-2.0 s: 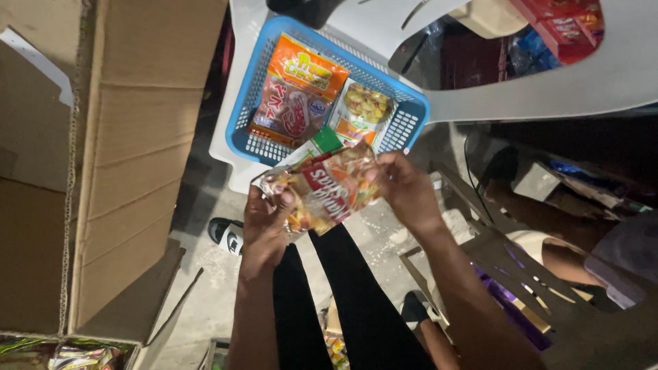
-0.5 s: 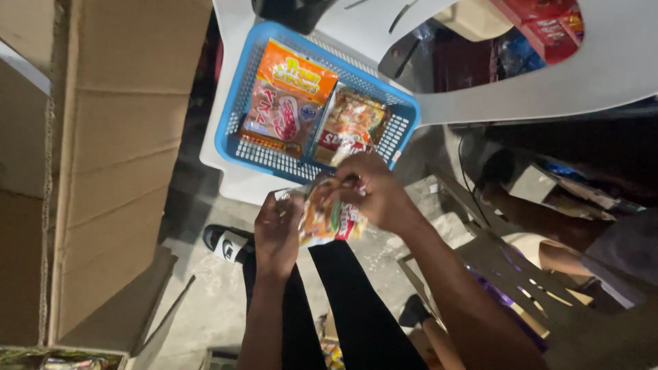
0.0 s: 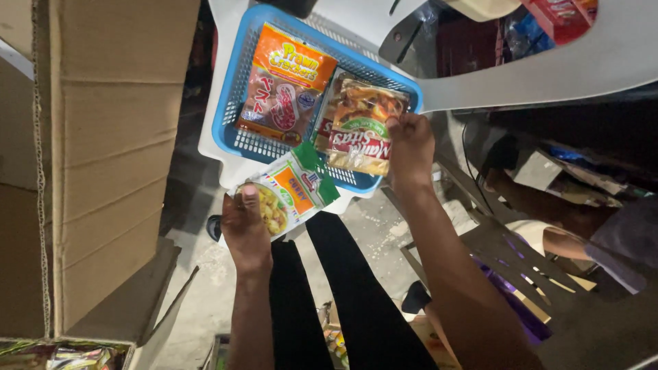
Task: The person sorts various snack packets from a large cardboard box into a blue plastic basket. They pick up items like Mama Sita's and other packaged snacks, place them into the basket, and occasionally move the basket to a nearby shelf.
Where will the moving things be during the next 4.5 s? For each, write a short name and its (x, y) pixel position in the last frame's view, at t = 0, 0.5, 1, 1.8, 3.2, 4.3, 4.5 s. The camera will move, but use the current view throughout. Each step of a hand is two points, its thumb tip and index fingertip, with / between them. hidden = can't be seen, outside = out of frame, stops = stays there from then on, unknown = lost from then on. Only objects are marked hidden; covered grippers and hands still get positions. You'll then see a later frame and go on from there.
Mama Sita's mix packet: (364, 127) (369, 114) (355, 116) hidden hidden hidden hidden
green and white McCormick packet: (285, 195) (273, 202) (293, 191) (363, 113) (353, 133) stops
left hand: (248, 192)/(253, 185) (231, 199)/(241, 197) (253, 187)/(259, 178) (337, 106)/(322, 85) (330, 155)/(315, 130) outside outside
right hand: (391, 123)/(399, 121) (343, 147)/(331, 139) (351, 145)/(362, 100) (378, 130)/(380, 122) (332, 172)/(333, 139) outside outside

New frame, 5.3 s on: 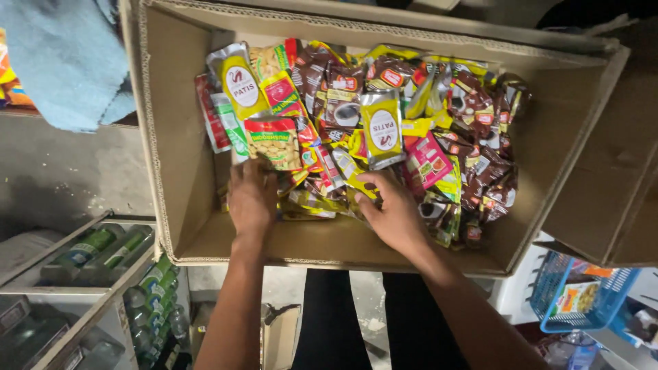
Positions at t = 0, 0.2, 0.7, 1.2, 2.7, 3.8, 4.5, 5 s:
green and white McCormick packet: hidden hidden hidden (364, 207) (292, 230) (497, 287) (587, 282) (573, 255)
red and green mushroom pouch: (272, 144) (272, 144) (273, 146) (178, 183) stops
left hand: (277, 178)/(262, 159) (277, 178)/(257, 164) (269, 159)/(269, 161) (283, 175)/(261, 161) (273, 247)/(277, 235) (506, 288)/(493, 274) (580, 269)/(587, 270) (556, 246)/(555, 231)
right hand: (358, 195)/(362, 177) (354, 192)/(357, 175) (342, 190)/(346, 173) (439, 151)/(457, 133) (325, 226)/(332, 210) (514, 302)/(512, 297) (601, 300)/(616, 287) (568, 276)/(564, 270)

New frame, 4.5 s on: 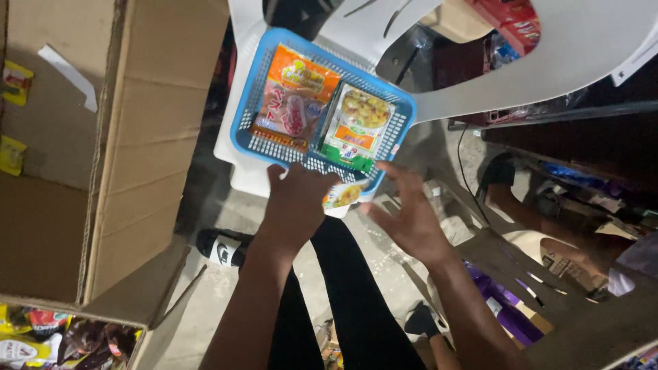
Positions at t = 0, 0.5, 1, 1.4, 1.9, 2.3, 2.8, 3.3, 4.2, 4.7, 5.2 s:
green and white McCormick packet: (344, 193) (362, 136) (360, 129) (352, 124) (338, 131) stops
pink seasoning packet: outside outside outside outside outside outside outside outside outside (20, 364) (20, 364)
left hand: (322, 193)/(336, 180) (331, 154)/(320, 138) (324, 142)/(322, 128) (324, 149)/(312, 118) (277, 190)/(267, 170) (115, 335)/(95, 320) outside outside outside outside outside
right hand: (363, 206)/(378, 165) (377, 163)/(376, 155) (382, 163)/(387, 147) (352, 154)/(353, 119) (304, 179)/(298, 160) (140, 316)/(120, 309) outside outside outside outside outside

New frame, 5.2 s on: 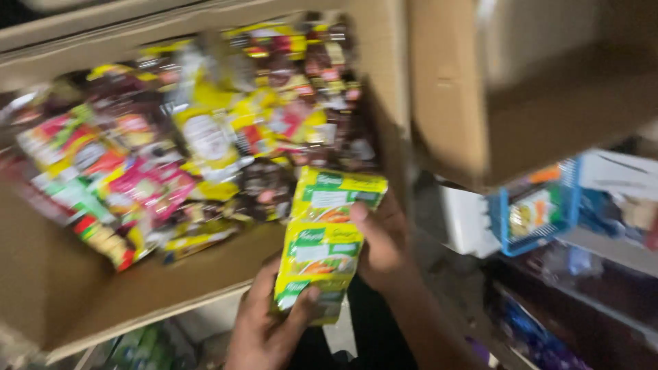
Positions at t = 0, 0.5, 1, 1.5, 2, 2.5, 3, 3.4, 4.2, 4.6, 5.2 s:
yellow-green Knorr sachet strip: (326, 247) (496, 242) (571, 180) (549, 140) (553, 134) (550, 129) (526, 142) stops
yellow and silver Patis pouch: (208, 139) (208, 139) (208, 139) (208, 139) (208, 139) (208, 139) (208, 139) (208, 139) (208, 139) (157, 73) (42, 93)
left hand: (315, 292)/(307, 259) (489, 278)/(473, 256) (561, 183)/(555, 172) (549, 148)/(553, 135) (552, 159)/(560, 144) (539, 158)/(551, 140) (554, 199)/(560, 183) (524, 235)/(527, 221) (291, 149)/(272, 121) (188, 110)/(153, 65) (65, 139)/(37, 94)
right hand: (357, 208)/(345, 177) (554, 230)/(551, 210) (611, 184)/(605, 176) (578, 141)/(568, 142) (578, 148)/(592, 144) (574, 148)/(589, 128) (583, 176)/(592, 165) (543, 214)/(539, 206) (335, 180)/(334, 157) (286, 179)/(283, 165) (240, 136)/(243, 122)

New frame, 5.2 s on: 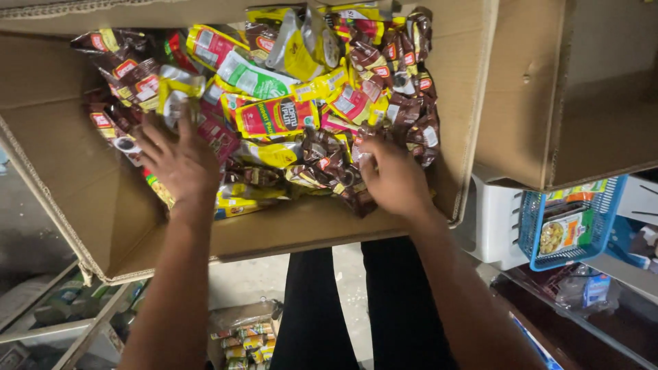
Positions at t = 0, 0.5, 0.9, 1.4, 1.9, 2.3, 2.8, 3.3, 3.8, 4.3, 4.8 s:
short yellow sachet strip: (321, 86) (331, 96) (374, 155) (414, 217) (403, 218) (398, 223) (446, 247) (522, 258) (645, 257) (642, 195) (647, 188)
yellow and silver Patis pouch: (180, 100) (198, 115) (224, 156) stops
left hand: (197, 143)/(184, 103) (210, 164)/(212, 124) (286, 204)/(281, 178) (410, 274)/(396, 239) (395, 265)/(392, 251) (393, 257)/(396, 250) (450, 265)/(436, 226) (534, 278)/(508, 255) outside/(646, 254) (652, 209)/(646, 197) (635, 201)/(640, 188)
right hand: (361, 161)/(362, 148) (345, 114)/(345, 84) (369, 183)/(379, 174) (426, 236)/(423, 220) (398, 262)/(410, 219) (400, 272)/(408, 227) (461, 261)/(462, 232) (572, 255)/(562, 232) outside outside outside

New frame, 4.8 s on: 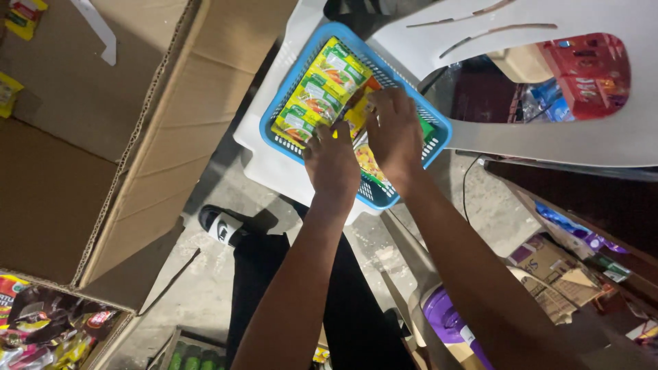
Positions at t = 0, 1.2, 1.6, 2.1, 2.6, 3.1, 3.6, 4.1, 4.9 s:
short yellow sachet strip: (359, 111) (253, 173) stops
long yellow sachet strip: hidden hidden hidden (14, 273) outside outside outside outside outside
left hand: (342, 143)/(335, 126) outside outside (11, 274)/(15, 274) outside outside outside outside outside
right hand: (372, 114)/(374, 96) outside outside outside (7, 302)/(3, 283) outside outside outside outside

